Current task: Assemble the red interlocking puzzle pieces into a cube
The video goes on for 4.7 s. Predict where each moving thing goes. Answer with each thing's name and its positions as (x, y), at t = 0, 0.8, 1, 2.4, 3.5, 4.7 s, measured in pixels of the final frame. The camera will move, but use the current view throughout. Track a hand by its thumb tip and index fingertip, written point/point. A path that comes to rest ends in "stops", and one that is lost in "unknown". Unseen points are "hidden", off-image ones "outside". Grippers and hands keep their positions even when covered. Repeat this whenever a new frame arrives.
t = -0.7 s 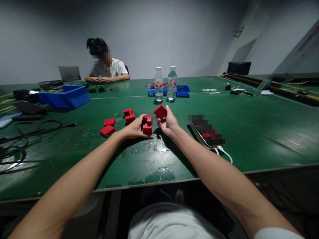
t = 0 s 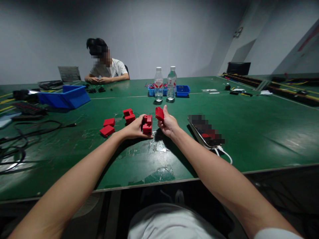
red square cover piece: (159, 114) (156, 112) (157, 112) (160, 109) (151, 115) (154, 116)
left hand: (152, 138)/(150, 118) (152, 138)/(151, 118) (152, 138)/(150, 118) (153, 137)/(148, 114) (154, 131)/(148, 114) (154, 130)/(147, 113)
right hand: (165, 104)/(160, 113) (158, 108)/(156, 110) (159, 106)/(157, 111) (153, 109)/(157, 112) (148, 115)/(152, 119) (152, 116)/(156, 114)

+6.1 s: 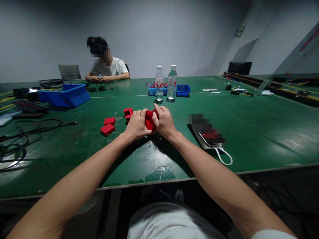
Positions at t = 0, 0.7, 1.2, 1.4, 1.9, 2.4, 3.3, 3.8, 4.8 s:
left hand: (154, 129)/(149, 112) (154, 129)/(149, 111) (154, 129)/(149, 111) (154, 129)/(149, 112) (153, 129)/(149, 111) (151, 129)/(149, 112) (151, 131)/(149, 112) (153, 134)/(151, 110) (150, 114)/(148, 113)
right hand: (154, 113)/(152, 104) (153, 113)/(151, 106) (153, 114)/(150, 107) (152, 114)/(150, 107) (151, 115)/(150, 107) (148, 121)/(149, 107) (144, 118)/(151, 107) (146, 117)/(148, 112) (143, 122)/(147, 112)

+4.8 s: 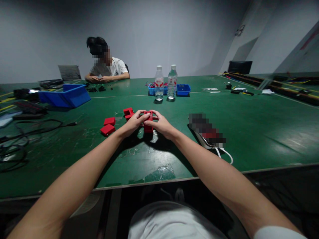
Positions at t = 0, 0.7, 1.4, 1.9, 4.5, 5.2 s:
red notched base block: (148, 123) (148, 123) (148, 124) (147, 122) (177, 108) (177, 108)
left hand: (150, 114)/(148, 113) (150, 116)/(145, 111) (151, 115)/(144, 111) (148, 112)/(143, 112) (142, 118)/(140, 113) (136, 118)/(130, 112)

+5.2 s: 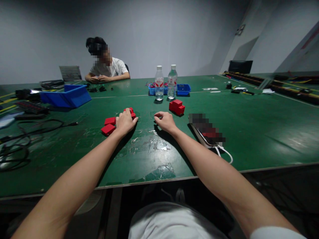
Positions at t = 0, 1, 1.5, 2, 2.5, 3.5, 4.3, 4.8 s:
red notched base block: (131, 114) (154, 113) (153, 116) (151, 119) stops
left hand: (137, 118)/(130, 112) (151, 125)/(154, 121) (146, 114)/(146, 118) (149, 118)/(150, 123) (148, 118)/(150, 121) (151, 117)/(152, 122) stops
right hand: (155, 118)/(153, 117) (153, 113)/(155, 119) (153, 115)/(154, 119) stops

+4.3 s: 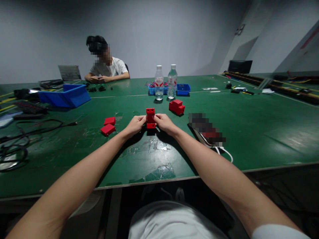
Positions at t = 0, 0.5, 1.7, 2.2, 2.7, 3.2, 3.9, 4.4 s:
red square cover piece: (110, 121) (110, 121) (110, 121) (110, 121) (126, 120) (143, 120) (154, 117) (157, 115)
left hand: (151, 116)/(153, 122) (151, 116)/(153, 121) (151, 116)/(152, 122) (149, 117)/(150, 123) (124, 118)/(114, 118) (146, 124)/(147, 111) (149, 131)/(148, 110) (148, 131)/(148, 110)
right hand: (150, 116)/(151, 121) (151, 116)/(151, 122) (150, 117)/(149, 122) (151, 118)/(149, 121) (150, 120)/(149, 122) (150, 120)/(149, 121) (154, 118)/(151, 118) (156, 117)/(156, 112)

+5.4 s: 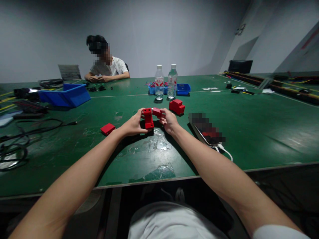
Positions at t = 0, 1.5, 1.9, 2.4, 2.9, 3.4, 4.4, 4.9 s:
right hand: (161, 110)/(160, 111) (157, 109)/(159, 108) (158, 104)/(156, 109) (163, 103)/(157, 111) (165, 104)/(159, 110) (164, 104)/(159, 112) (154, 109)/(158, 114) (153, 113)/(157, 117)

